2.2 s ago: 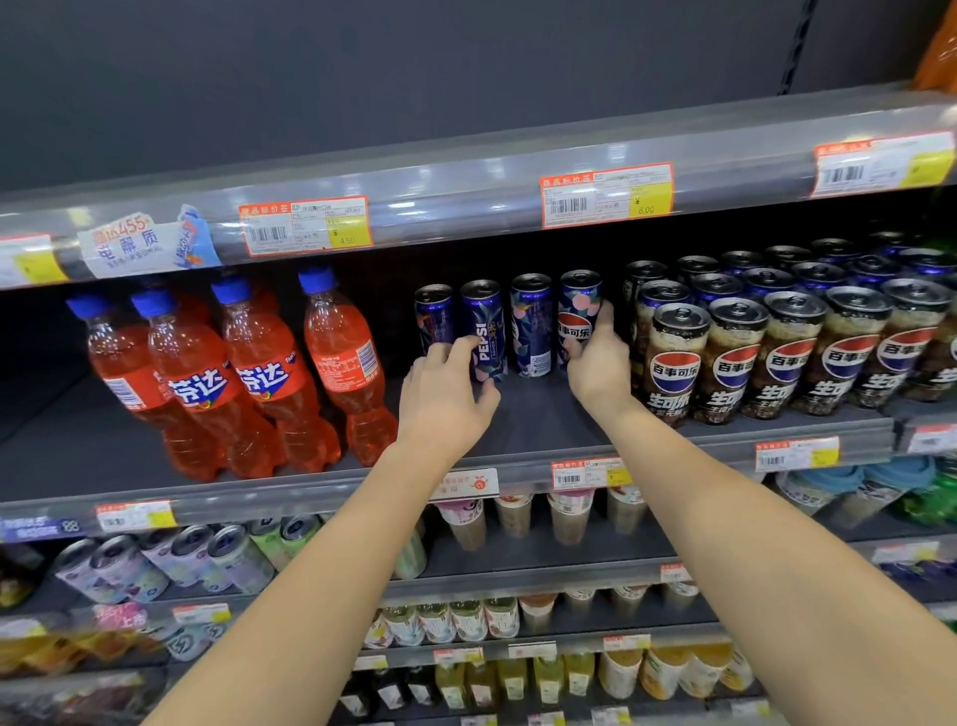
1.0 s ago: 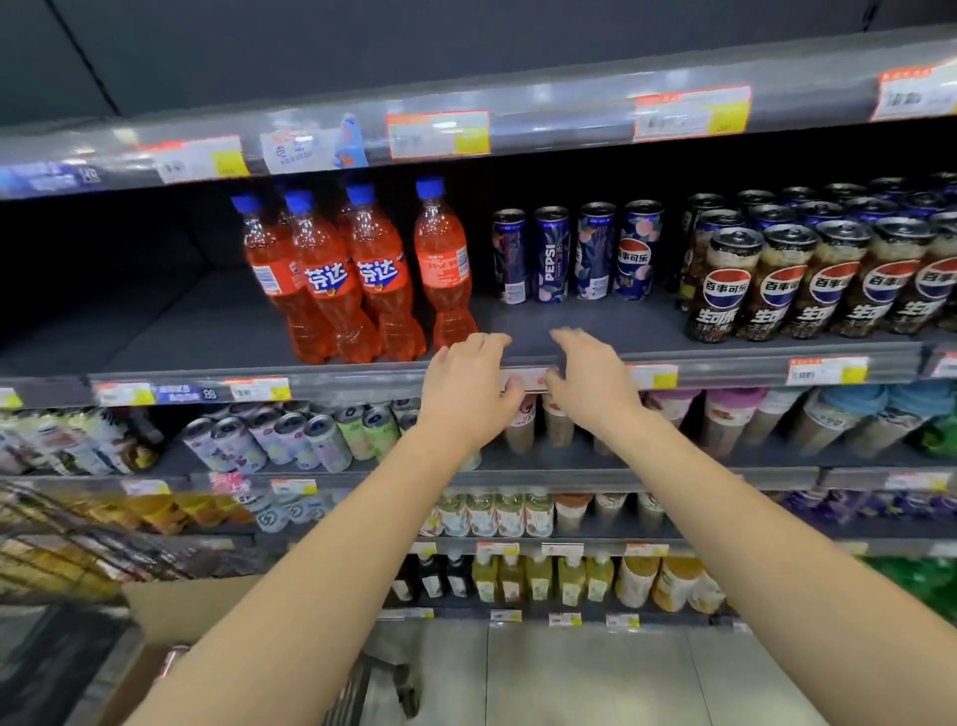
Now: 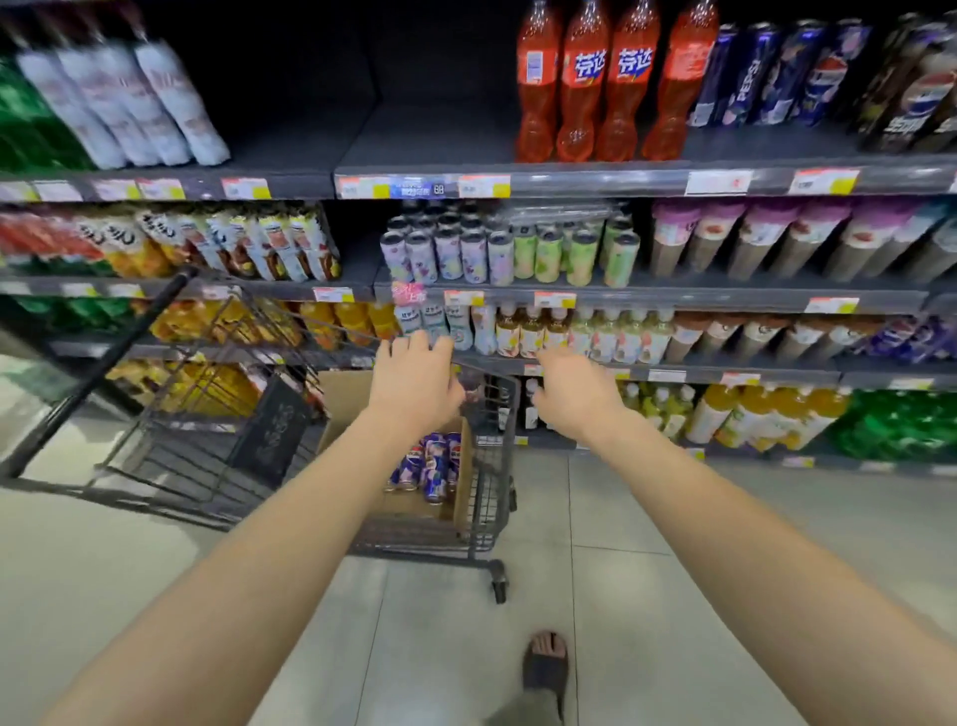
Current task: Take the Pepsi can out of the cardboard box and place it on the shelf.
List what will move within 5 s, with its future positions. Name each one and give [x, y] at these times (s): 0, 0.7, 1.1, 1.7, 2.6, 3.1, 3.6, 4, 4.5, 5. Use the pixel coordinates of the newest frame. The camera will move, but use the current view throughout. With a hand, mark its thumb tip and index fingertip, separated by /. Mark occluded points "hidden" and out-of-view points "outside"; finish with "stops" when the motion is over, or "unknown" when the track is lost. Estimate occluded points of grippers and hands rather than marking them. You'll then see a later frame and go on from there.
blue Pepsi can with pink peach pattern: [435, 473] [435, 473] [435, 473] [435, 467] [444, 470] [407, 390] [437, 295] [583, 285] [787, 233] [780, 109]
blue Pepsi can with pink peach pattern: hidden [344, 445] [344, 445] [343, 437] [361, 463] [361, 386] [385, 290] [500, 264] [647, 221] [672, 158]
left hand: [453, 379]/[441, 349] [296, 444]/[286, 428] [279, 438]/[272, 425] [331, 431]/[323, 424] [369, 445]/[350, 439] [353, 377]/[348, 360] [374, 285]/[365, 249] [509, 267]/[492, 230] [693, 212]/[647, 144] [710, 143]/[684, 94]
right hand: [542, 381]/[546, 369] [393, 434]/[399, 424] [363, 438]/[375, 428] [418, 436]/[430, 430] [418, 456]/[444, 444] [373, 387]/[402, 375] [394, 291]/[455, 265] [544, 277]/[622, 239] [751, 220]/[849, 162] [751, 113]/[808, 63]

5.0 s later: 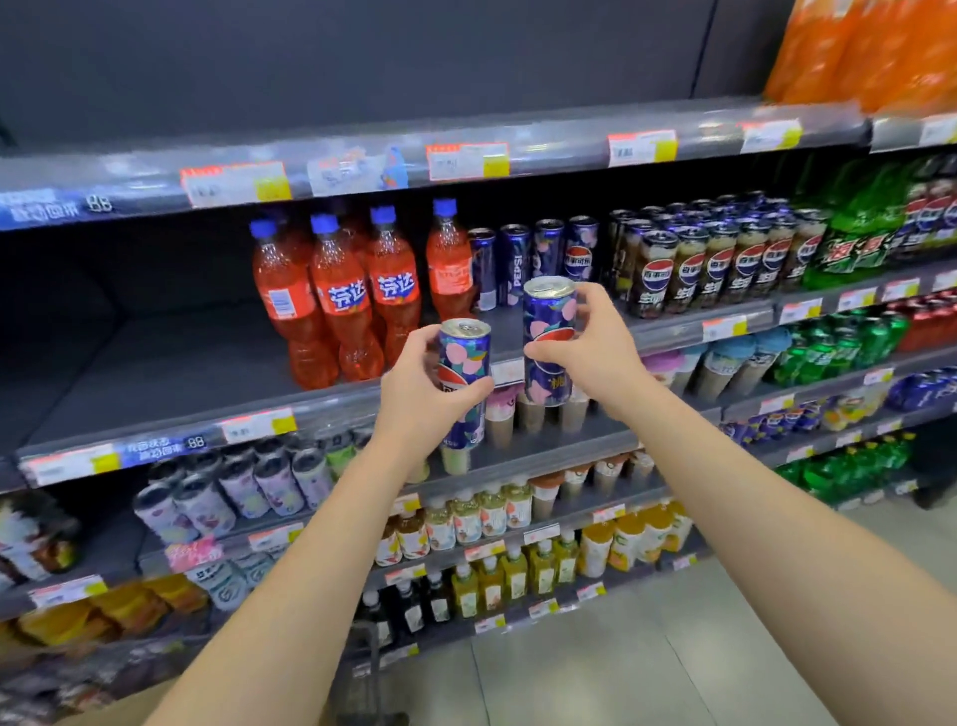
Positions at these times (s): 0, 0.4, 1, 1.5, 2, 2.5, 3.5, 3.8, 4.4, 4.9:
blue Pepsi can with pink peach pattern: [549, 341] [524, 292] [502, 292] [495, 284] [491, 279] stops
blue Pepsi can with pink peach pattern: [464, 382] [469, 359] [479, 347] [475, 345] [484, 348] [529, 309] [528, 283] stops
left hand: [492, 381]/[451, 331] [494, 355]/[449, 310] [506, 339]/[455, 301] [500, 337]/[452, 299] [510, 341]/[466, 303] [553, 300]/[513, 267] [523, 309]/[508, 285] [522, 307]/[508, 285] [522, 321]/[506, 297] [510, 378]/[497, 349]
right hand: [523, 346]/[560, 292] [509, 303]/[532, 270] [486, 300]/[502, 269] [486, 301]/[499, 265] [480, 299]/[509, 275] [537, 277]/[528, 276] [522, 286]/[534, 253] [519, 278]/[532, 247] [537, 305]/[544, 281] [543, 369]/[534, 348]

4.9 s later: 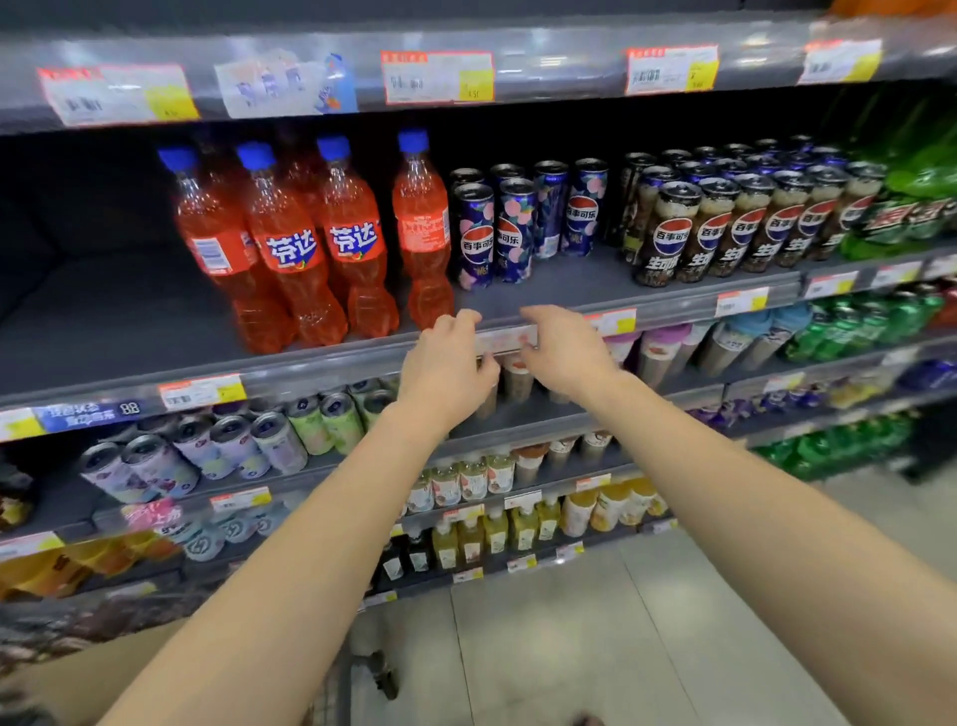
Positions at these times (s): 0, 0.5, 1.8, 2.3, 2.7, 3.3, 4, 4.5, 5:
left hand: [488, 352]/[475, 316] [392, 526]/[376, 480] outside outside outside outside outside outside outside
right hand: [527, 342]/[520, 315] [461, 524]/[457, 480] outside outside outside/[175, 708] outside/[187, 707] outside outside outside

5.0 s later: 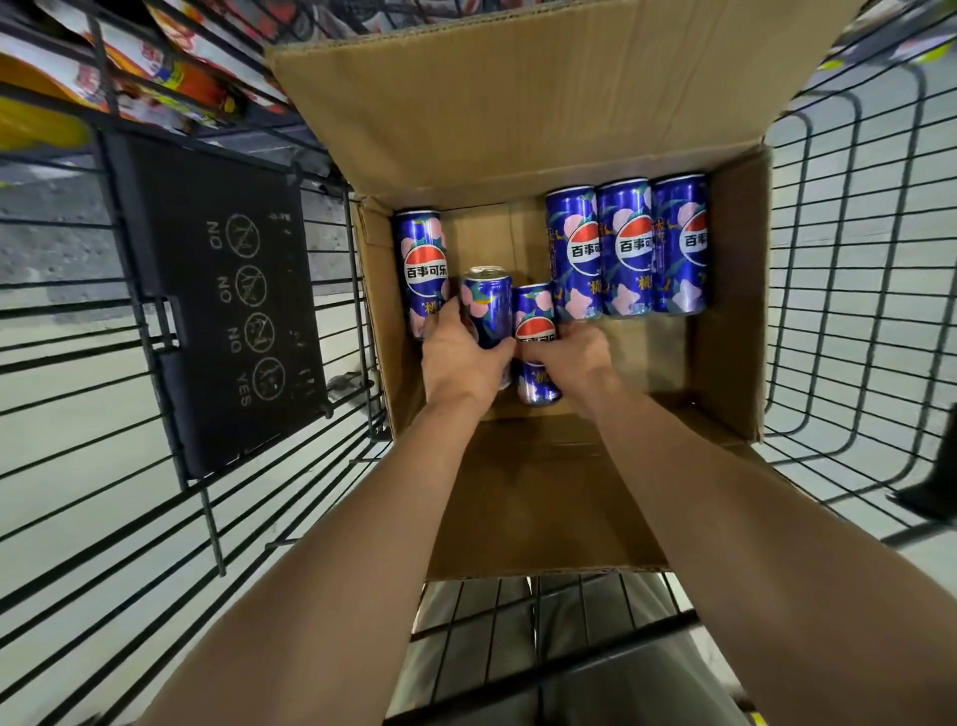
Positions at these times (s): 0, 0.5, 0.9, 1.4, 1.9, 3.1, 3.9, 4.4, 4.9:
blue Pepsi can with pink peach pattern: [535, 343] [540, 329] [622, 268] hidden hidden hidden hidden hidden hidden
blue Pepsi can with pink peach pattern: [487, 322] [450, 321] [429, 252] hidden hidden hidden hidden hidden hidden
left hand: [513, 338]/[468, 303] [479, 346]/[425, 293] [476, 308]/[384, 224] unknown
right hand: [513, 348]/[539, 333] [511, 360]/[546, 328] [561, 340]/[640, 254] unknown

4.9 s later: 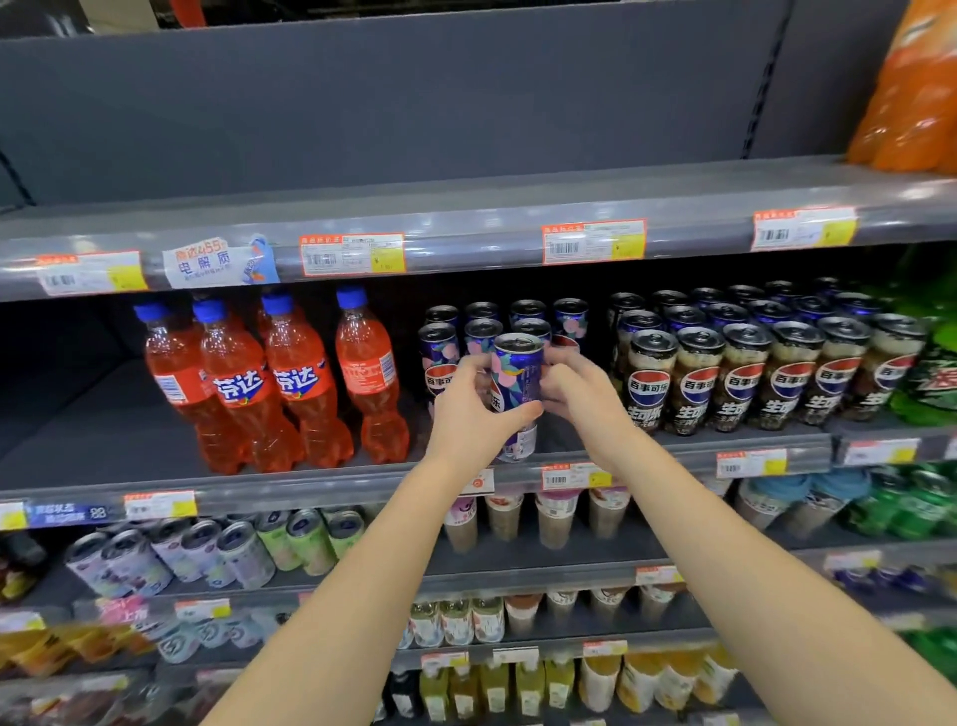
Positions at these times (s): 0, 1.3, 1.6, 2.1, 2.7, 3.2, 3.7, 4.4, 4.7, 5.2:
blue Pepsi can with pink peach pattern: [516, 394] [575, 367] stops
left hand: [539, 406]/[502, 362] [502, 404]/[490, 358] [495, 406]/[486, 360] [508, 408]/[494, 365] [498, 436]/[480, 396] [421, 539]/[413, 486] outside/[199, 705] outside outside outside
right hand: [541, 381]/[532, 356] [564, 380]/[595, 351] [570, 376]/[601, 345] [567, 385]/[603, 362] [552, 439]/[545, 408] [488, 520]/[488, 466] outside/[289, 717] outside outside outside

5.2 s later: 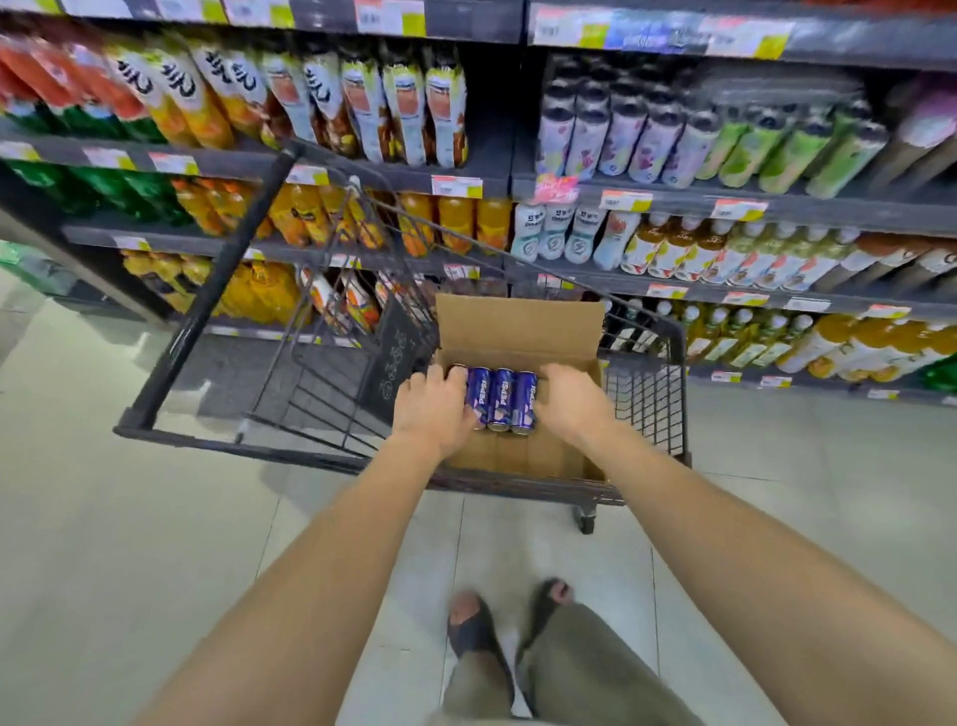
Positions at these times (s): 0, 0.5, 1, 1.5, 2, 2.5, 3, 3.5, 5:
blue Pepsi can with pink peach pattern: [523, 403] [523, 403] [523, 403] [538, 402] [552, 390] [584, 301] [840, 181] outside outside
blue Pepsi can with pink peach pattern: [501, 400] [501, 400] [501, 400] [513, 400] [513, 393] [530, 291] [714, 179] outside outside
left hand: [473, 406]/[456, 379] [492, 383]/[474, 371] [509, 398]/[496, 386] [523, 398]/[498, 393] [529, 388]/[509, 379] [548, 294]/[530, 263] [757, 185]/[723, 131] outside outside
right hand: [532, 401]/[538, 380] [541, 371]/[546, 368] [529, 383]/[540, 385] [522, 387]/[542, 385] [535, 373]/[554, 367] [567, 291]/[594, 275] [814, 171]/[850, 145] outside outside

